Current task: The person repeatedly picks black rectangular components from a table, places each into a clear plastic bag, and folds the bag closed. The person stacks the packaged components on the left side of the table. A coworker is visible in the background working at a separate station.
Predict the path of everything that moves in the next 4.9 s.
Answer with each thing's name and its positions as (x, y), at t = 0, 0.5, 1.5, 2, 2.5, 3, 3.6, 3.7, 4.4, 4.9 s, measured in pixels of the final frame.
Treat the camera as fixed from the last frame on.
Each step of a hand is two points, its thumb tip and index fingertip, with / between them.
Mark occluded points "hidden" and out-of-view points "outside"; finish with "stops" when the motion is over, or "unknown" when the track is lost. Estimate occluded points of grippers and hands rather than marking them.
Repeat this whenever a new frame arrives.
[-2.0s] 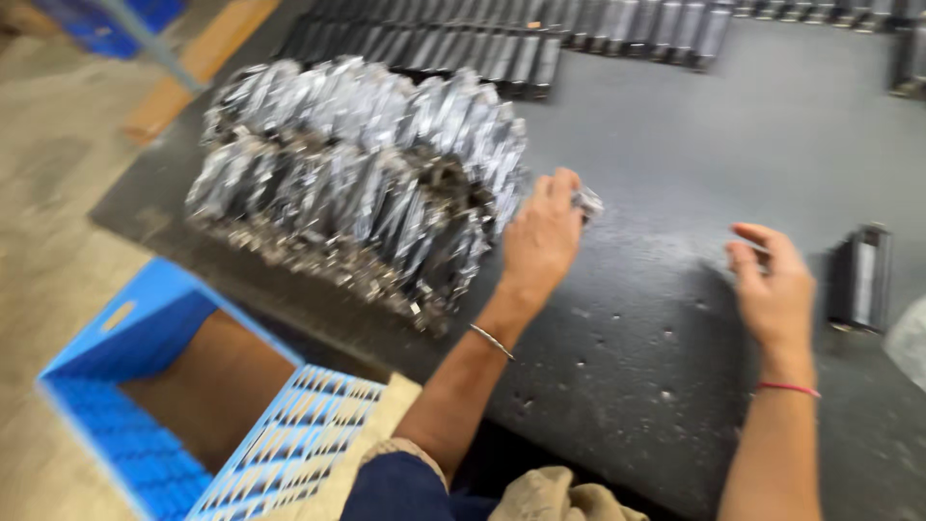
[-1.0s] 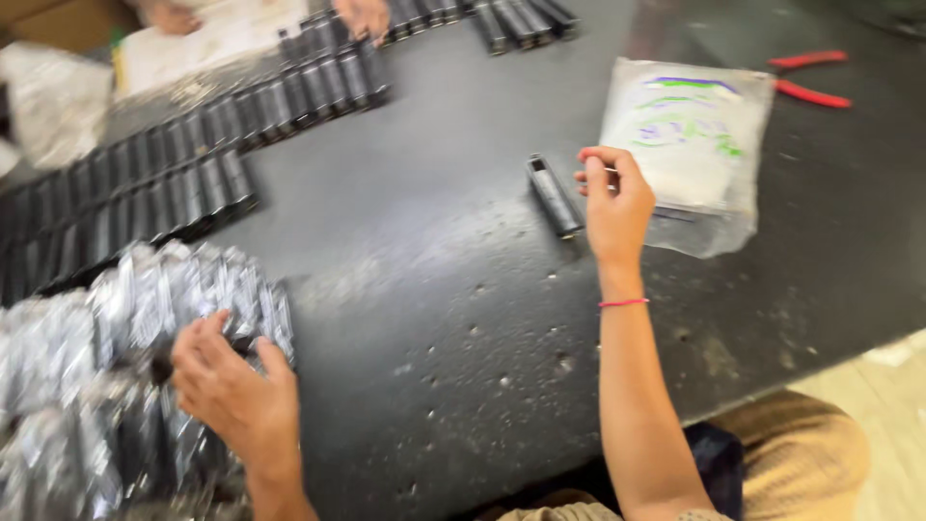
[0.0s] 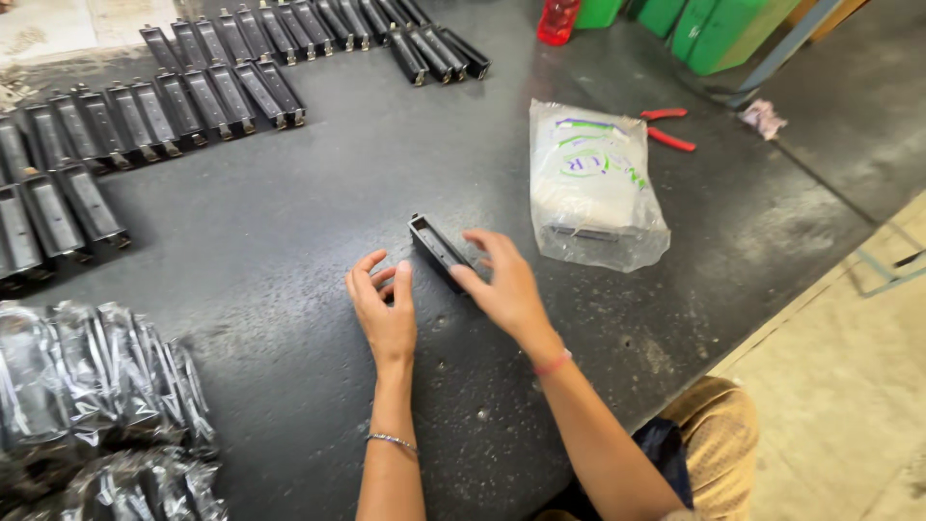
small clear plastic bag: hidden hidden hidden hidden hidden (602, 313) (540, 357) (534, 337) (427, 283) (424, 271)
small clear plastic bag: hidden hidden hidden hidden hidden (619, 319) (552, 373) (551, 374) (510, 270) (526, 207)
left hand: (403, 265)/(383, 252) (410, 260)/(394, 250) (414, 258)/(403, 252) (414, 257)/(402, 251) (415, 256)/(405, 250) (431, 258)/(412, 245) (539, 328)/(512, 258) (521, 309)/(506, 263) (384, 260)/(383, 248) (386, 260)/(383, 246)
right hand: (467, 269)/(472, 242) (575, 191)/(584, 187) (615, 199)/(617, 193) (609, 184)/(623, 179) (622, 161)/(630, 144) (628, 232)/(638, 225) (535, 297)/(536, 295) (538, 292)/(534, 287) (499, 295)/(499, 245) (525, 201)/(546, 175)

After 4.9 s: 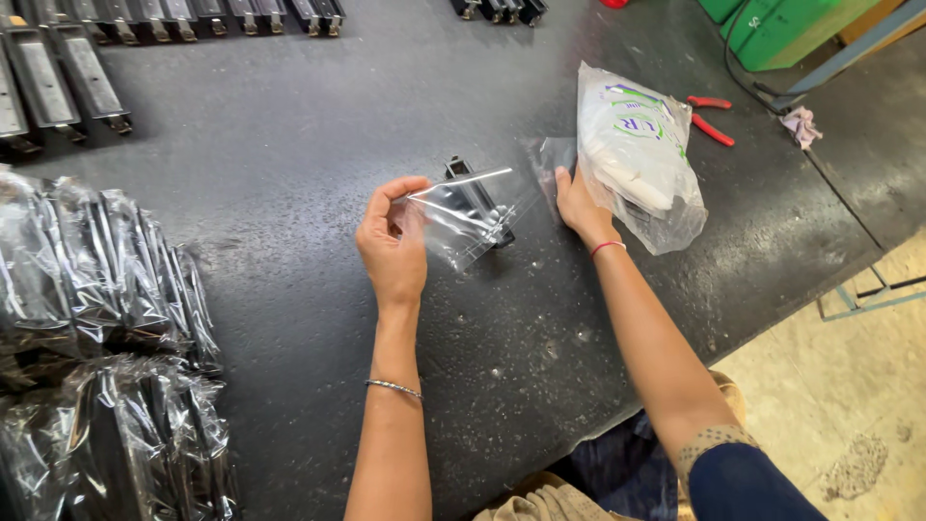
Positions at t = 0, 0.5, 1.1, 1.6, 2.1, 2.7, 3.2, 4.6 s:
small clear plastic bag: (460, 217) (365, 189) (355, 169) (385, 218) (446, 296) (452, 306) (450, 315) (466, 304)
left hand: (422, 199)/(422, 183) (374, 186)/(367, 196) (372, 194)/(353, 195) (447, 219)/(437, 190) (423, 221)/(405, 203) (420, 213)/(422, 228) (411, 211)/(413, 215) (423, 214)/(431, 214)
right hand: (557, 167)/(582, 144) (566, 157)/(569, 144) (439, 213)/(443, 204) (457, 208)/(457, 195) (441, 227)/(435, 223) (447, 211)/(450, 222) (439, 229)/(442, 227) (446, 207)/(446, 230)

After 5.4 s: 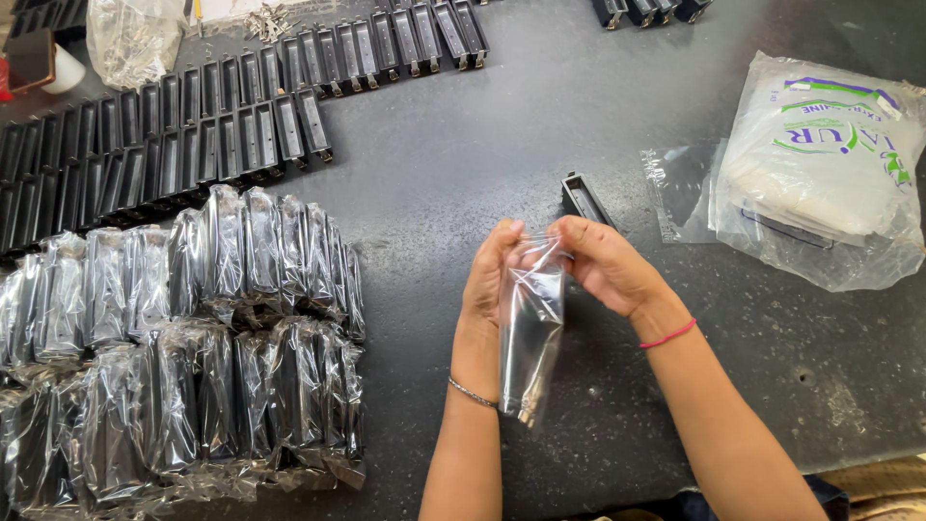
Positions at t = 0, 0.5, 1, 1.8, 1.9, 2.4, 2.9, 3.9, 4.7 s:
black rectangular component: (587, 207) (587, 207) (587, 207) (587, 207) (587, 207) (587, 207) (587, 207) (594, 213) (536, 230)
small clear plastic bag: (531, 326) (543, 330) (552, 283) (654, 203) (625, 215) (482, 250) (463, 255) (463, 233) (485, 229)
left hand: (518, 227)/(516, 235) (491, 222)/(494, 239) (565, 243)/(588, 242) (580, 271)/(574, 255) (532, 229)/(533, 215) (423, 223)/(422, 227) (408, 223)/(395, 222) (500, 242)/(503, 207) (553, 234)/(541, 207)
right hand: (568, 224)/(556, 238) (563, 245)/(550, 262) (582, 284)/(558, 270) (581, 222)/(647, 137) (557, 248)/(599, 156) (507, 313)/(508, 233) (499, 318)/(495, 236) (597, 231)/(598, 204) (554, 256)/(539, 222)

